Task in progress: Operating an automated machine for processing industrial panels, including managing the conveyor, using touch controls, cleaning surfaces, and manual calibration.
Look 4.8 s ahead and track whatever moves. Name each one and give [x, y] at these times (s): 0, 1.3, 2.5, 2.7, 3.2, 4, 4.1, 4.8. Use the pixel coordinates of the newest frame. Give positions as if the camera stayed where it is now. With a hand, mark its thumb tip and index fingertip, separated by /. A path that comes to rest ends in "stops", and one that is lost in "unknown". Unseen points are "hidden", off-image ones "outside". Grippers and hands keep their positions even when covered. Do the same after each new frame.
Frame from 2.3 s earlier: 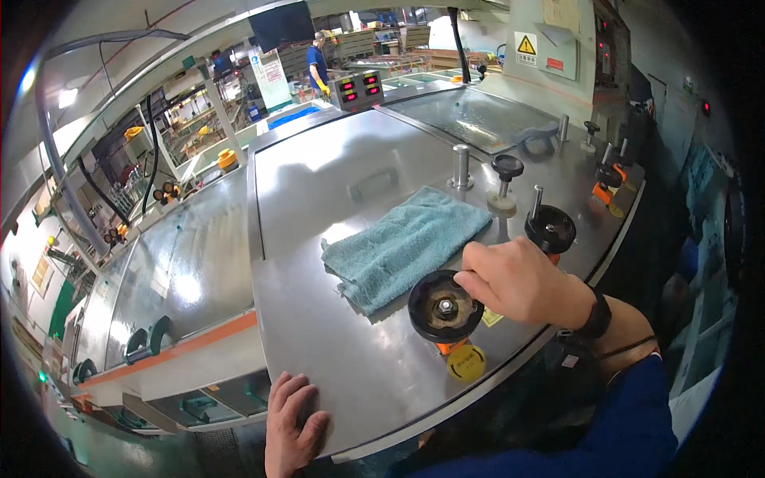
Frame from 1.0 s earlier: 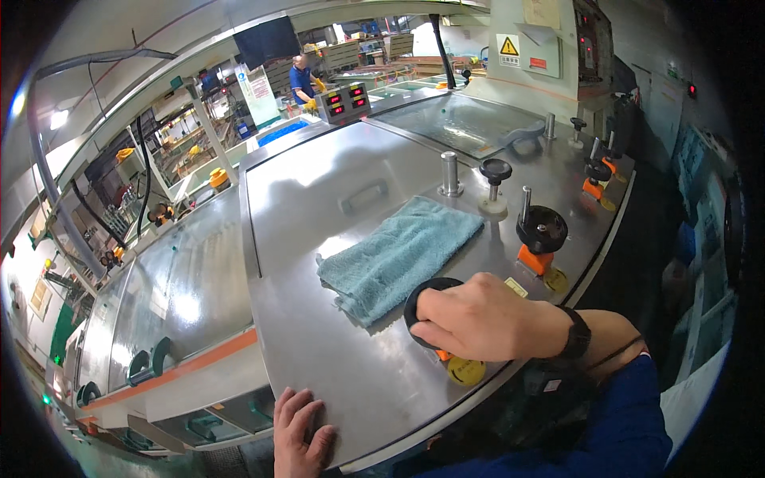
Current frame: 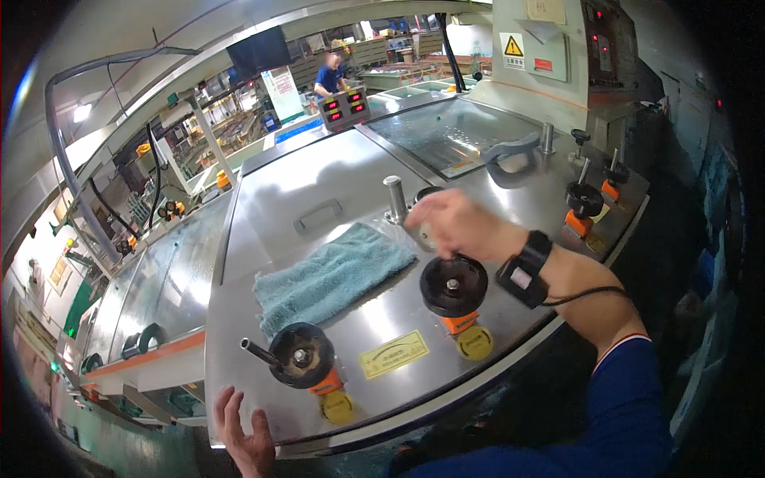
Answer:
right hand: [420, 222]/[412, 234] [552, 161]/[552, 171] [572, 164]/[576, 177] [571, 148]/[575, 160] [561, 148]/[565, 163] [580, 159]/[586, 173] [580, 160]/[585, 173] [598, 152]/[599, 165]

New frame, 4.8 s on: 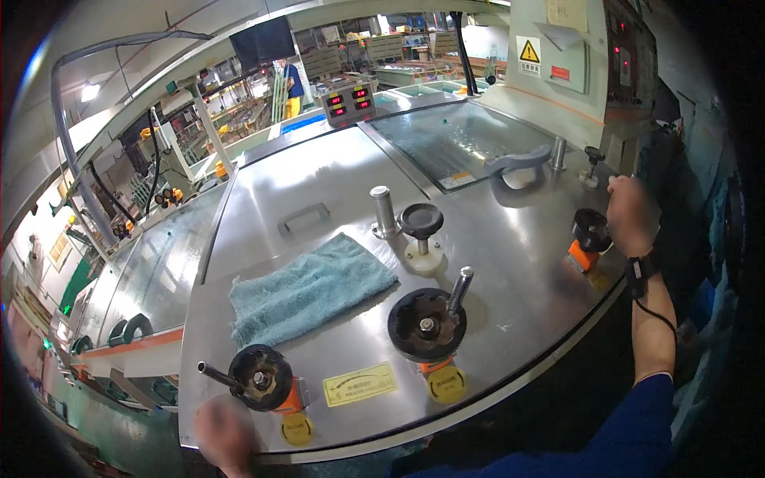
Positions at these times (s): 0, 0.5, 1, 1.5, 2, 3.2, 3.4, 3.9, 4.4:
left hand: [222, 412]/[212, 403] [285, 435]/[274, 423] [398, 385]/[396, 376] [402, 382]/[387, 376] [386, 378]/[372, 377] [407, 378]/[390, 374] [406, 378]/[391, 374] [403, 387]/[388, 379] [403, 385]/[390, 380]
right hand: [611, 175]/[610, 189] [629, 158]/[629, 155] [602, 151]/[604, 163] [614, 147]/[616, 159] [639, 167]/[639, 177] [627, 159]/[629, 169] [611, 152]/[612, 161] [612, 157]/[614, 167] [617, 177]/[615, 167]

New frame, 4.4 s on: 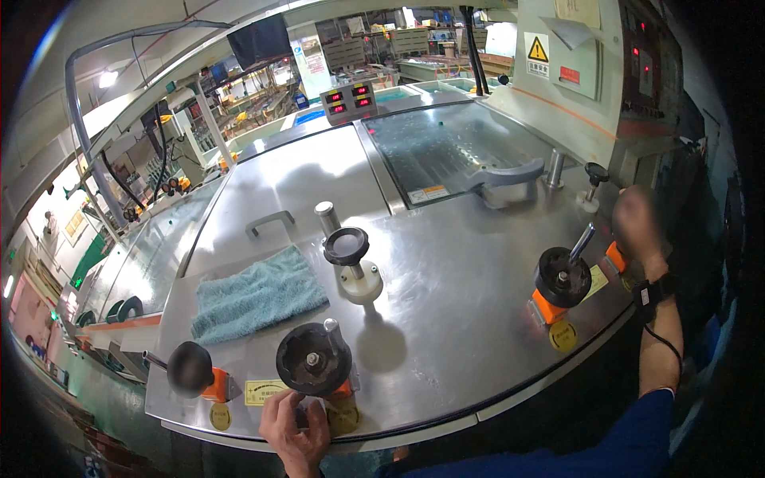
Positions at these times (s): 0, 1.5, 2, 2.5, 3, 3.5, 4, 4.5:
black handwheel with metal crank handle: [626, 237] [628, 232] [631, 232] [628, 235] [627, 230] [627, 234] [599, 256] [599, 256]
left hand: [311, 402]/[301, 395] [312, 405]/[304, 395] [313, 412]/[305, 403] [317, 406]/[312, 400] [313, 411]/[309, 403] [314, 410]/[309, 405] [265, 407]/[259, 398] [281, 423]/[275, 411]
right hand: [622, 206]/[621, 193] [630, 195]/[637, 188] [651, 220]/[657, 234] [620, 194]/[632, 205] [635, 234]/[640, 226] [613, 202]/[620, 191] [399, 335]/[379, 273] [301, 380]/[293, 361]

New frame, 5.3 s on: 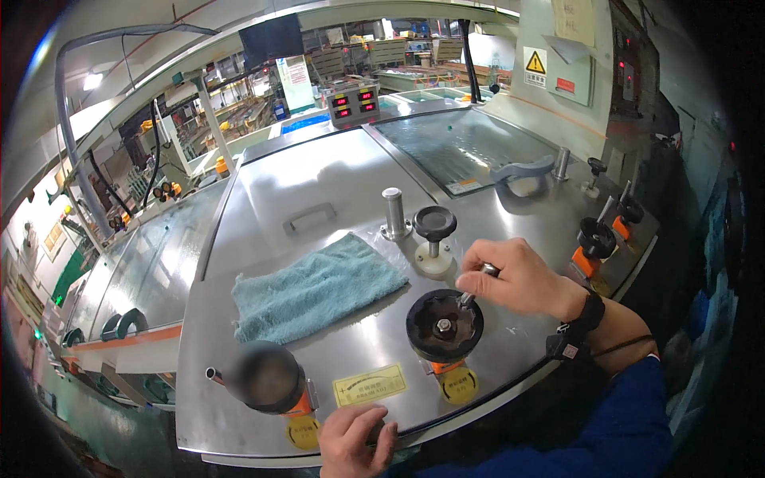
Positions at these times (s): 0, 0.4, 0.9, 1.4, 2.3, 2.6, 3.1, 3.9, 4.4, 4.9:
right hand: [462, 283]/[471, 269] [483, 288]/[478, 249] [470, 296]/[458, 254] [515, 292]/[506, 259] [535, 300]/[532, 293] [535, 300]/[532, 293] [531, 297]/[527, 280] [416, 356]/[406, 336] [421, 328]/[399, 292] [533, 298]/[526, 286]

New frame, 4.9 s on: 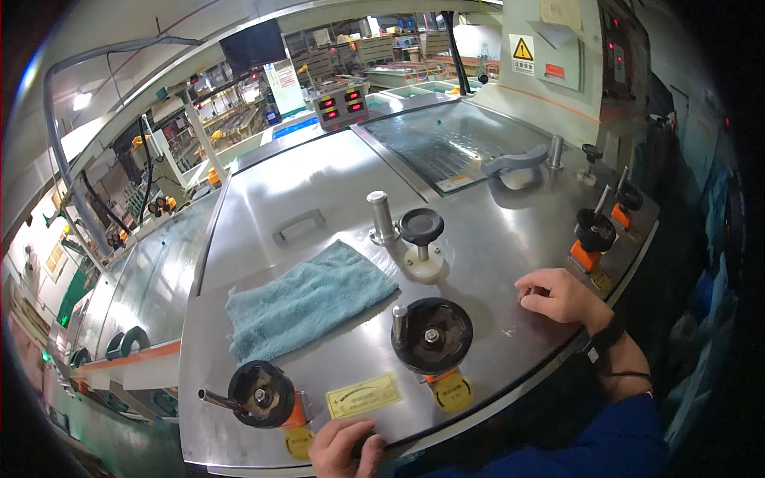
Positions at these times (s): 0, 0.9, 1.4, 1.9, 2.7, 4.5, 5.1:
left hand: [376, 434]/[370, 424] [362, 417]/[354, 412] [349, 413]/[340, 407] [350, 411]/[336, 405] [354, 412]/[340, 408] [358, 410]/[348, 407] [358, 411]/[347, 410]
right hand: [527, 297]/[519, 285] [528, 309]/[522, 300] [527, 322]/[521, 312] [528, 324]/[521, 315] [527, 319]/[521, 310] stops

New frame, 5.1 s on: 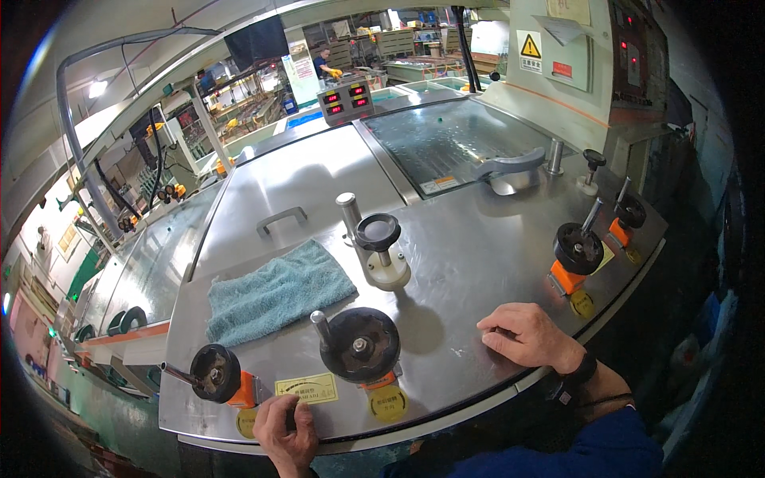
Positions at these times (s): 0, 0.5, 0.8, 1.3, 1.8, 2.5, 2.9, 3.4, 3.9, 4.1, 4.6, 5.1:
left hand: [301, 403]/[294, 400] [301, 402]/[294, 397] [302, 402]/[293, 397] [302, 402]/[292, 397] [303, 403]/[296, 403] [302, 402]/[294, 403] [297, 403]/[288, 394] [302, 398]/[290, 391] [301, 401]/[289, 394] [303, 405]/[293, 397] [312, 424]/[309, 418] [308, 418]/[309, 413]
right hand: [487, 337]/[484, 326] [488, 337]/[484, 326] [487, 337]/[484, 326] [487, 336]/[484, 325] [487, 338]/[484, 326] [490, 337]/[486, 326] [596, 265]/[593, 255] [625, 247]/[620, 240] [611, 251]/[606, 248] stops

